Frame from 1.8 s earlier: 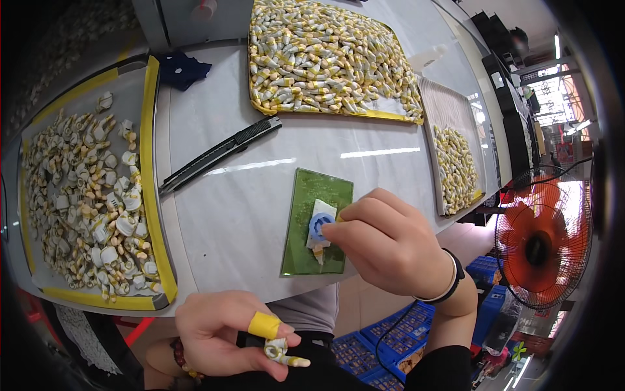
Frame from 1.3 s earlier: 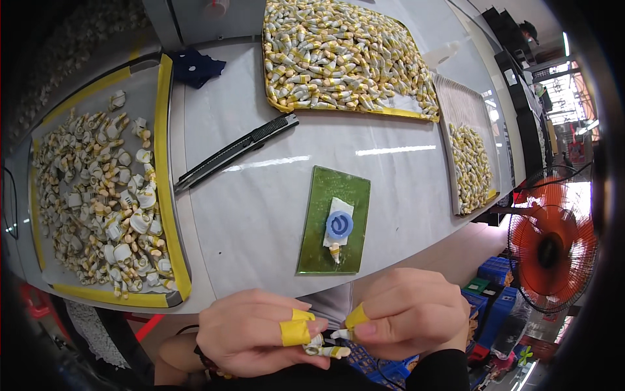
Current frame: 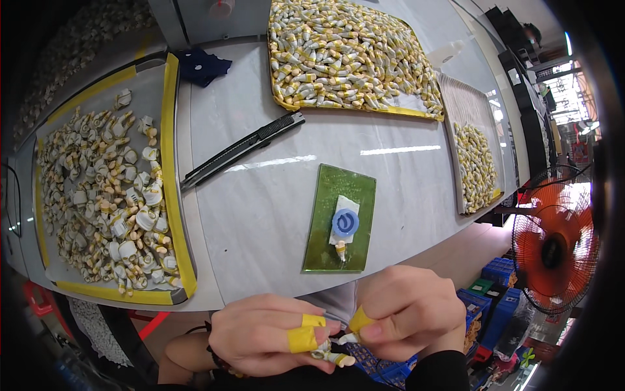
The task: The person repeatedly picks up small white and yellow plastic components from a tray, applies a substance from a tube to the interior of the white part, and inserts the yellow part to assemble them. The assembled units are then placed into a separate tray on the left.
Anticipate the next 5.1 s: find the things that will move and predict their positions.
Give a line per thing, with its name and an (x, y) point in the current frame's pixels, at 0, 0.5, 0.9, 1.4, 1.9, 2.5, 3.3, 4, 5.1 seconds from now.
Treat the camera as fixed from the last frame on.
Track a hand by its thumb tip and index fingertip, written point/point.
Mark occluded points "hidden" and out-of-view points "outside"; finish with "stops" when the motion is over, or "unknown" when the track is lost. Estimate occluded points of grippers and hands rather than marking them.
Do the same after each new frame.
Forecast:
white and yellow figurine torso: (323, 351) (333, 352) (335, 356) (318, 342) (325, 346) (331, 338) (174, 348) hidden hidden
small white and yellow figurine arm: (349, 338) (340, 344) (339, 343) (337, 340) (337, 363) (341, 353) hidden hidden hidden
left hand: (326, 368)/(329, 330) (335, 352)/(328, 335) (334, 354)/(322, 338) (327, 345)/(318, 320) (317, 359)/(326, 336) (319, 355)/(332, 328) (174, 346)/(160, 320) (98, 56)/(98, 42) (128, 48)/(126, 32)
right hand: (348, 331)/(367, 333) (337, 342)/(360, 339) (336, 344)/(362, 341) (350, 349)/(361, 340) (332, 355)/(336, 343) (352, 353)/(345, 337) (372, 344)/(387, 322) (410, 288)/(422, 281) (413, 266)/(425, 258)

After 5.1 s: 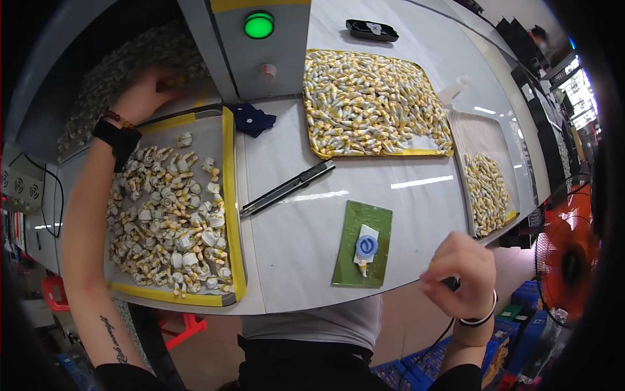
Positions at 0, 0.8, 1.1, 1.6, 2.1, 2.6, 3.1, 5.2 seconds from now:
white and yellow figurine torso: hidden (241, 381) (283, 329) (315, 312) (336, 321) (342, 327) (341, 324) (296, 318)
small white and yellow figurine arm: hidden hidden hidden hidden (344, 308) (348, 317) (352, 326) (304, 330)
left hand: (179, 93)/(174, 77) outside/(253, 380) (261, 348)/(300, 321) (301, 310)/(324, 306) (322, 306)/(341, 317) (329, 315)/(347, 320) (343, 340)/(339, 311) (292, 335)/(305, 303)
right hand: (419, 279)/(427, 271) (421, 131)/(423, 128) (395, 253)/(384, 244) (386, 261)/(380, 251) (361, 305)/(352, 301) (362, 316)/(350, 313) (368, 329)/(361, 321) (387, 259)/(383, 246)

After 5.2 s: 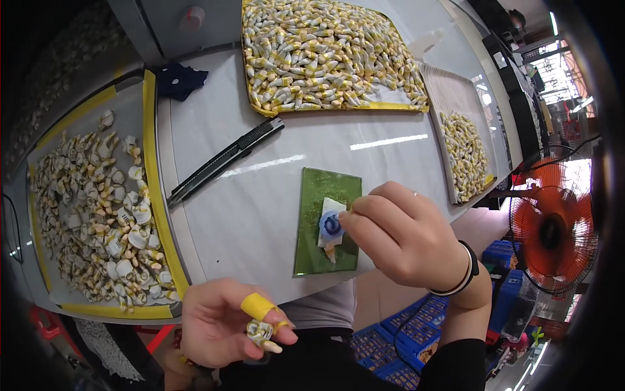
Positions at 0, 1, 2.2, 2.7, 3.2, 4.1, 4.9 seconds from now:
translucent glue bottle: (424, 44) (424, 44) (424, 44) (424, 44) (424, 44) (448, 58) (407, 249)
white and yellow figurine torso: (259, 332) (305, 347) (315, 342) (306, 343) (267, 379) hidden hidden
small white and yellow figurine arm: (272, 346) (327, 356) (330, 350) hidden hidden hidden hidden
small white and yellow figurine arm: (342, 214) (320, 338) (329, 332) (321, 356) hidden hidden hidden
left hand: (259, 354)/(267, 310) (323, 356)/(303, 333) (328, 341)/(314, 316) (308, 354)/(315, 328) (263, 378)/(253, 352) (81, 67)/(81, 51) (96, 55)/(88, 48)
right hand: (361, 238)/(356, 224) (327, 338)/(337, 336) (323, 339)/(336, 334) (332, 349)/(321, 337) (423, 315)/(429, 262) (446, 59)/(441, 48) (405, 269)/(418, 245)

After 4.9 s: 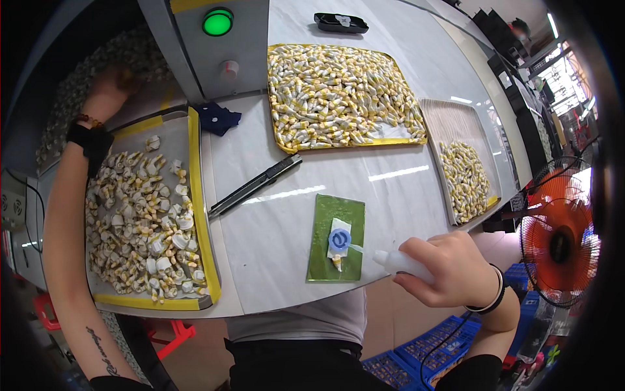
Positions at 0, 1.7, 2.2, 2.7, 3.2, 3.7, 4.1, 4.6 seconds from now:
translucent glue bottle: (405, 264) (449, 75) (423, 75) stops
white and yellow figurine torso: hidden hidden (270, 373) (285, 351) (278, 324) (292, 313) (306, 307) (320, 319)
small white and yellow figurine arm: hidden hidden hidden hidden (358, 229) (349, 247) hidden hidden
left hand: (136, 82)/(128, 74) outside outside/(276, 368) (286, 370)/(295, 337) (273, 342)/(282, 307) (271, 316)/(303, 306) (288, 299)/(317, 302) (300, 306)/(319, 316)
right hand: (403, 281)/(414, 260) (445, 75)/(443, 71) (437, 92)/(443, 88) (415, 124)/(419, 119) (380, 236)/(364, 228) (376, 250)/(357, 244) (366, 278)/(357, 262) (333, 306)/(332, 293)

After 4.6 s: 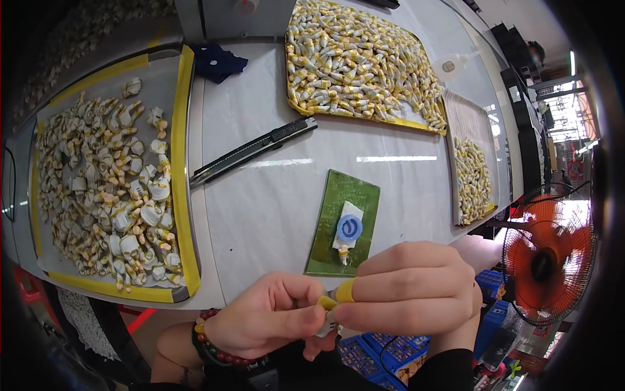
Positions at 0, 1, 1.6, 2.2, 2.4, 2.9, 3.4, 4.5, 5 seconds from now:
white and yellow figurine torso: (327, 326) (340, 332) (314, 328) (293, 328) (298, 325) (294, 334) (300, 342) (325, 349) (328, 351)
small white and yellow figurine arm: hidden (358, 340) (324, 343) (302, 343) (308, 340) (309, 350) (318, 358) (341, 356) (343, 357)
small white and yellow figurine arm: hidden hidden hidden hidden (459, 207) (368, 231) (355, 234) (334, 341) (335, 342)
left hand: (306, 310)/(324, 320) (342, 348)/(344, 311) (324, 350)/(314, 307) (291, 350)/(302, 310) (296, 349)/(307, 307) (294, 366)/(299, 316) (305, 370)/(298, 326) (322, 354)/(323, 339) (319, 354)/(319, 342)
right hand: (350, 314)/(355, 302) (370, 333)/(371, 333) (480, 173)/(482, 160) (484, 165)/(484, 163) (465, 211)/(461, 195) (382, 240)/(378, 231) (378, 250)/(366, 234) (342, 334)/(362, 335) (339, 337)/(360, 335)

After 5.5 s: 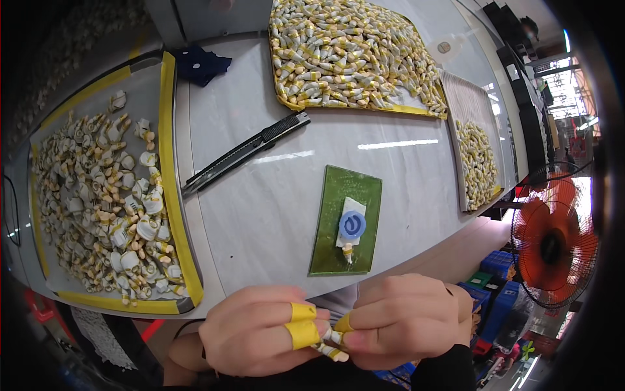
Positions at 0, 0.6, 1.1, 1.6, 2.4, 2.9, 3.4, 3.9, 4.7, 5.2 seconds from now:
small white and yellow figurine arm: (334, 336) (335, 365) (340, 366) (341, 371) hidden hidden hidden hidden hidden hidden
small white and yellow figurine arm: hidden hidden hidden hidden hidden hidden hidden hidden (362, 229) (355, 242)
left hand: (327, 337)/(319, 322) (321, 363)/(326, 343) (326, 363)/(322, 349) (328, 367)/(328, 350) (57, 193)/(49, 152) (82, 62)/(74, 53) (72, 67)/(67, 53) outside (287, 347)/(306, 310) (287, 339)/(312, 313)
right hand: (342, 340)/(351, 339) (335, 363)/(332, 350) (339, 364)/(333, 352) (349, 371)/(342, 355) (399, 330)/(413, 301) (433, 292)/(445, 280) (456, 209)/(469, 202) (408, 91)/(415, 88) (383, 233)/(377, 226) (387, 252)/(373, 239)

